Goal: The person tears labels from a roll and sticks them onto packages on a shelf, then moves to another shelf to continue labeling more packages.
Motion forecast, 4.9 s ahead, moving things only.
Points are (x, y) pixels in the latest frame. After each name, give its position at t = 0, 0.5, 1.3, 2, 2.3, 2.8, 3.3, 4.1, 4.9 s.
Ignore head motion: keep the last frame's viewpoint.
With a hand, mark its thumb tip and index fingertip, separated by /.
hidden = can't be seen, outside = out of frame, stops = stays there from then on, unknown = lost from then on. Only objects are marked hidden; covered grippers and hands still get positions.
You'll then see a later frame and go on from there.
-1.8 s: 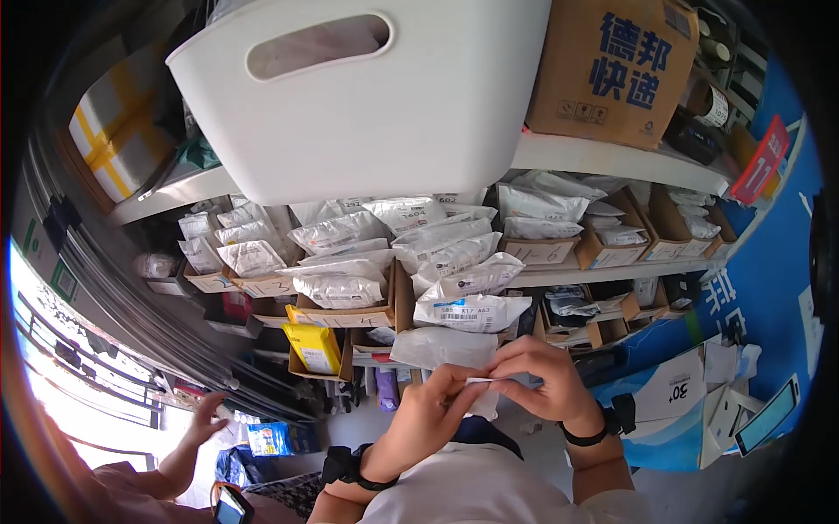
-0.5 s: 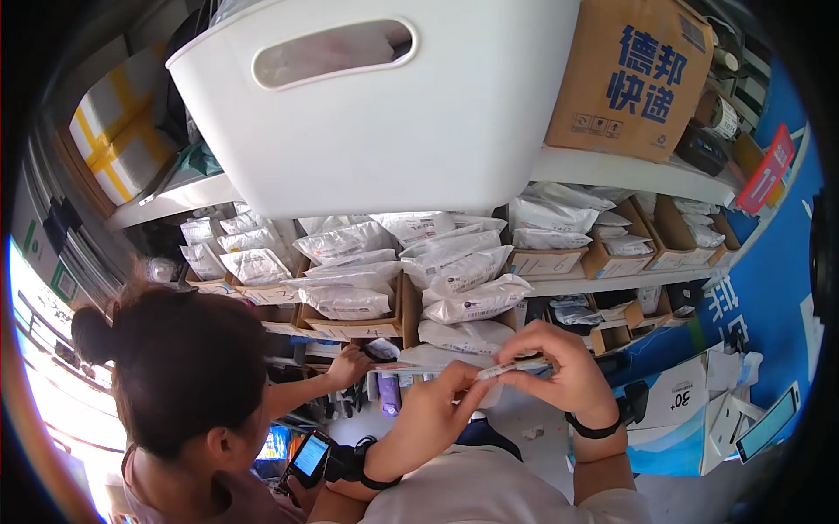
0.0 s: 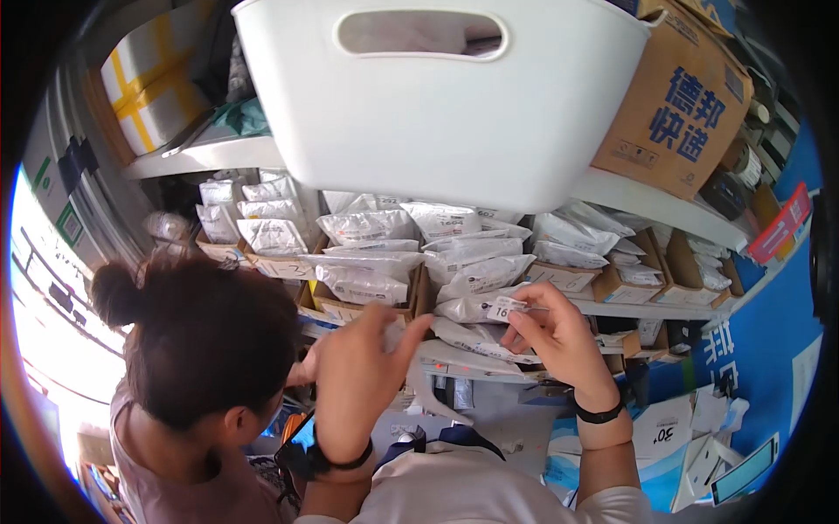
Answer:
white strip of number labels: (417, 380) (412, 403) (397, 388) (480, 312) (489, 292) (440, 293) (478, 327) (477, 309) (461, 285)
white mailer with round logo: (469, 308) (467, 310) (464, 313) (487, 313) (498, 313) (516, 312) stops
small white number sticker: (503, 309) (477, 308) hidden hidden hidden hidden hidden hidden hidden
left hand: (427, 330)/(391, 329) (453, 300)/(440, 294) (440, 289)/(437, 284) (477, 319)/(476, 297) (485, 303)/(463, 303) (484, 312)/(471, 319) (469, 303)/(467, 296) (486, 287)/(455, 293) (466, 270)/(466, 251)
right hand: (514, 319)/(512, 302) (488, 312)/(482, 294) (465, 278)/(471, 247) (501, 318)/(491, 297) (512, 304)/(506, 291) (517, 284)/(526, 274) (524, 274)/(520, 266) (508, 272)/(506, 256) (517, 271)/(511, 261)

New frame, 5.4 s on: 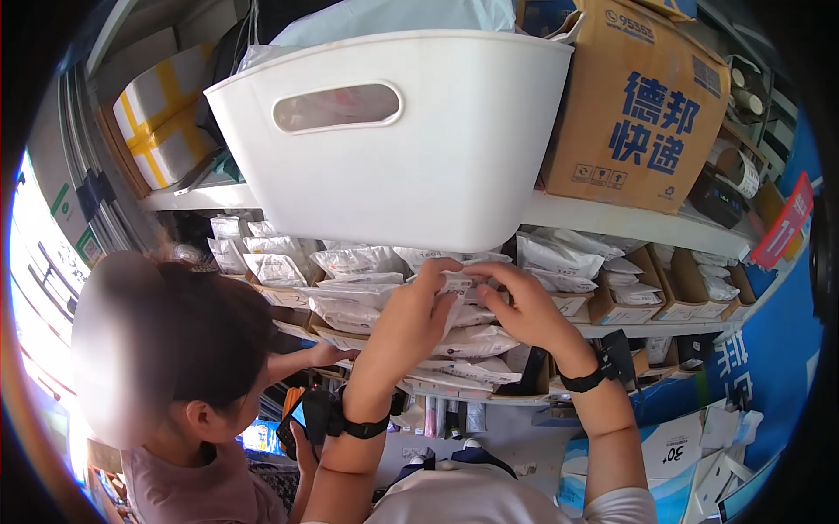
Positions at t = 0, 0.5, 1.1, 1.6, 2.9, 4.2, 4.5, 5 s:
white strip of number labels: (452, 307) (390, 382) (354, 443) (361, 435) (356, 387) (368, 384) (369, 378) (369, 365)
white plastic mailer with printed label: (346, 314) (346, 314) (346, 314) (346, 302) (321, 325) stops
small white number sticker: hidden hidden hidden hidden (356, 359) (393, 281) (399, 279) hidden
left hand: (450, 296)/(450, 263) (387, 429)/(395, 404) outside (359, 413)/(366, 418) (353, 367)/(355, 351) (356, 347)/(368, 362) (366, 359)/(368, 347) (369, 335)/(368, 329)
right hand: (484, 289)/(477, 271) (495, 433)/(499, 423) (449, 335)/(445, 321) (369, 309)/(381, 299) (365, 279)/(372, 265) (384, 287)/(394, 285) (401, 273)/(411, 267) (381, 327)/(378, 321)

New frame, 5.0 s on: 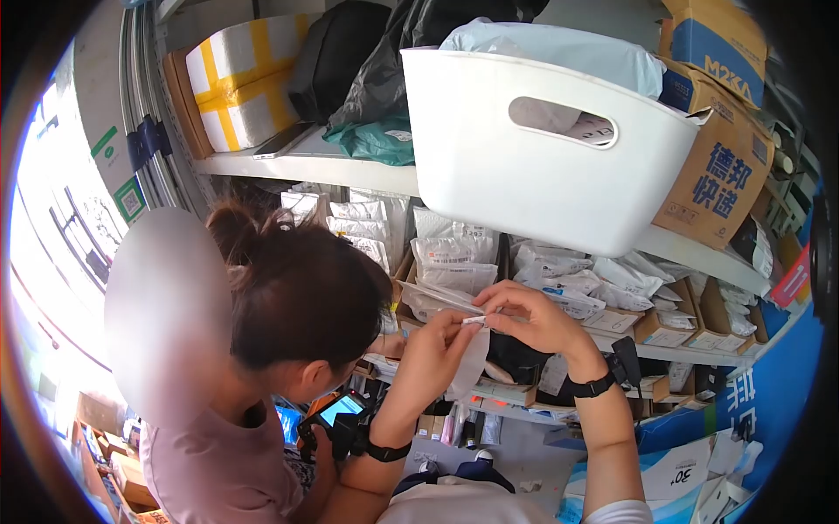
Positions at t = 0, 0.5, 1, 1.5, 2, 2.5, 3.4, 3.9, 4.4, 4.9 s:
white strip of number labels: (469, 356) (471, 365) (459, 346) (468, 339) (470, 335) (372, 314) (379, 306) (450, 321) (466, 333) (476, 381)
small white number sticker: (473, 320) (469, 282) hidden hidden hidden hidden hidden hidden hidden hidden
small white number sticker: hidden hidden (463, 309) (473, 302) (472, 299) (489, 266) hidden hidden hidden hidden
left hand: (474, 326)/(469, 321) (473, 323)/(465, 340) (462, 316)/(457, 293) (469, 310)/(459, 306) (471, 309)/(452, 316) (473, 311)/(454, 291) (468, 317)/(453, 298) (452, 288)/(446, 278) (456, 305)/(451, 316) (487, 378)/(481, 360)
right hand: (489, 319)/(484, 315) (473, 282)/(478, 279) (480, 263)/(483, 245) (484, 304)/(477, 300) (488, 294)/(482, 293) (498, 276)/(496, 262) (484, 263)/(481, 252) (477, 280)/(478, 277) (474, 282)/(471, 278) (467, 232)/(477, 217)

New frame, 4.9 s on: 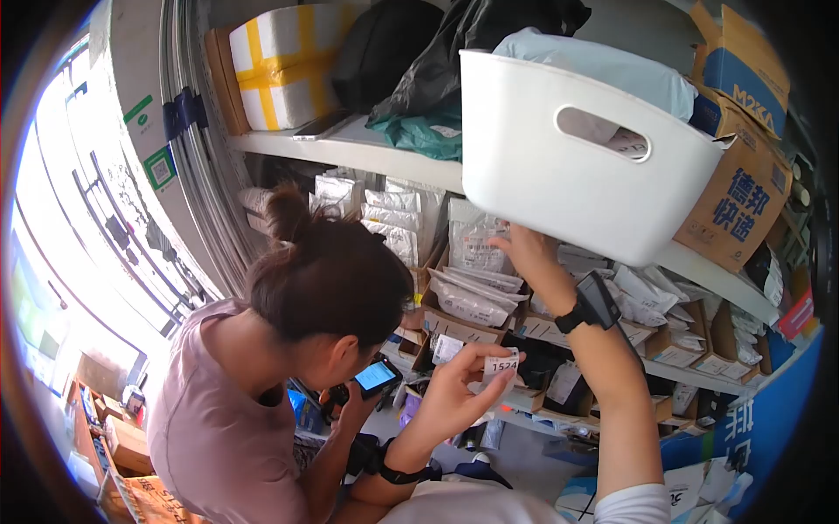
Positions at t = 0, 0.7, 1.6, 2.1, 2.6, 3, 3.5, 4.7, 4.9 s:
white strip of number labels: (496, 375) (446, 493) outside (191, 501) (195, 445) (196, 426) (173, 400) (310, 296) (374, 238)
white plastic mailer with printed label: (469, 303) (486, 267) hidden hidden hidden hidden hidden hidden hidden
small white number sticker: (502, 365) (444, 505) outside (189, 499) (195, 440) (189, 439) (175, 394) (305, 181) (400, 246)
left hand: (506, 373)/(502, 354) (449, 513)/(450, 498) outside (187, 498)/(189, 494) (193, 442)/(197, 441) (189, 439)/(194, 437) (174, 400)/(179, 391) (355, 235)/(362, 229) (379, 227)/(387, 226)
right hand: (497, 232)/(508, 218) (492, 316)/(465, 295) outside (234, 501)/(228, 481) (264, 466)/(273, 452) (247, 435)/(253, 424) (175, 398)/(177, 394) (300, 186)/(313, 180) (399, 240)/(413, 243)

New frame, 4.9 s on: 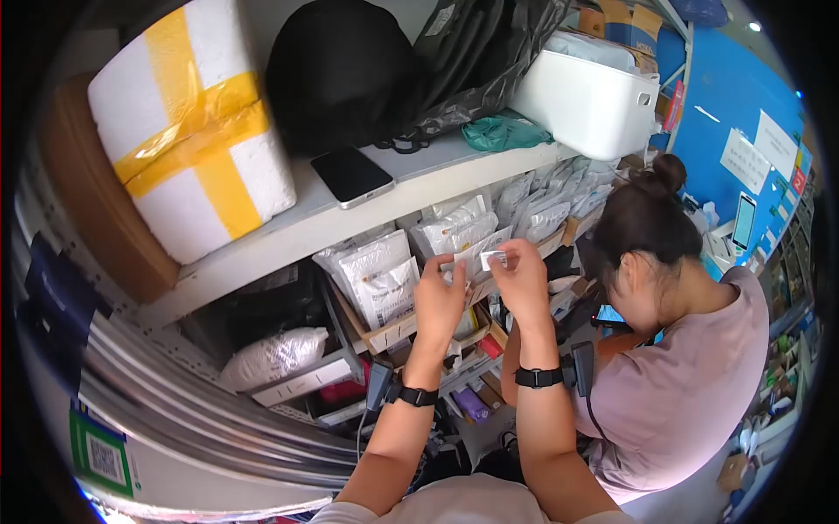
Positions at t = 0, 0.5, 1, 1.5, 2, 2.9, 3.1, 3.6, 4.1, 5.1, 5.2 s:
white strip of number labels: (458, 278) (462, 293) (465, 312) (462, 303) (453, 308) (461, 289) (463, 288) (454, 295) (466, 284) (468, 275) (470, 275)
left hand: (462, 261)/(453, 260) (462, 282)/(458, 275) (466, 277)/(461, 286) (464, 262)/(454, 288) (446, 272)/(448, 279) (461, 246)/(457, 249) (461, 246)/(455, 254) (446, 257)/(449, 262) (466, 242)/(458, 237) (461, 244)/(452, 224) (461, 244)/(452, 224)
right hand: (489, 255)/(502, 247) (494, 248)/(485, 243) (486, 252)/(484, 255) (478, 262)/(477, 247) (484, 224)/(485, 206) (471, 242)/(469, 239) (470, 243)/(468, 237) (462, 211)/(472, 195) (474, 238)/(471, 237) (471, 240)/(466, 232) (472, 240)/(466, 232)

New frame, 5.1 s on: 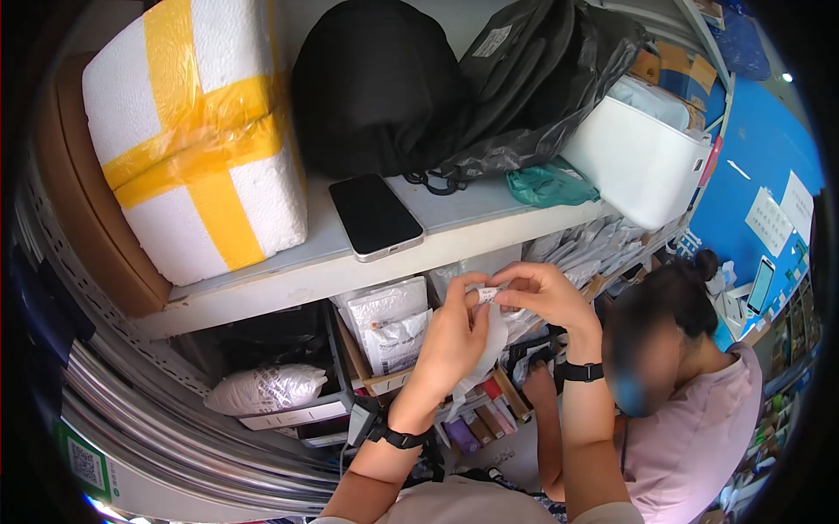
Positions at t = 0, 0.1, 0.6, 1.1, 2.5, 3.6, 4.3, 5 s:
white strip of number labels: (489, 338) (490, 339) (493, 345) (454, 338) (486, 313) (471, 342) (475, 362) (470, 324)
left hand: (486, 304)/(480, 281) (487, 304)/(479, 281) (492, 293)/(482, 290) (441, 297)/(447, 294) (510, 313)/(472, 316) (489, 274)/(471, 281) (511, 292)/(483, 297) (475, 297)/(466, 271)
right hand: (498, 300)/(493, 290) (499, 300)/(493, 289) (501, 289)/(498, 285) (495, 251)/(505, 231) (490, 267)/(492, 256) (501, 270)/(493, 268) (504, 241)/(503, 232) (509, 247)/(499, 242)

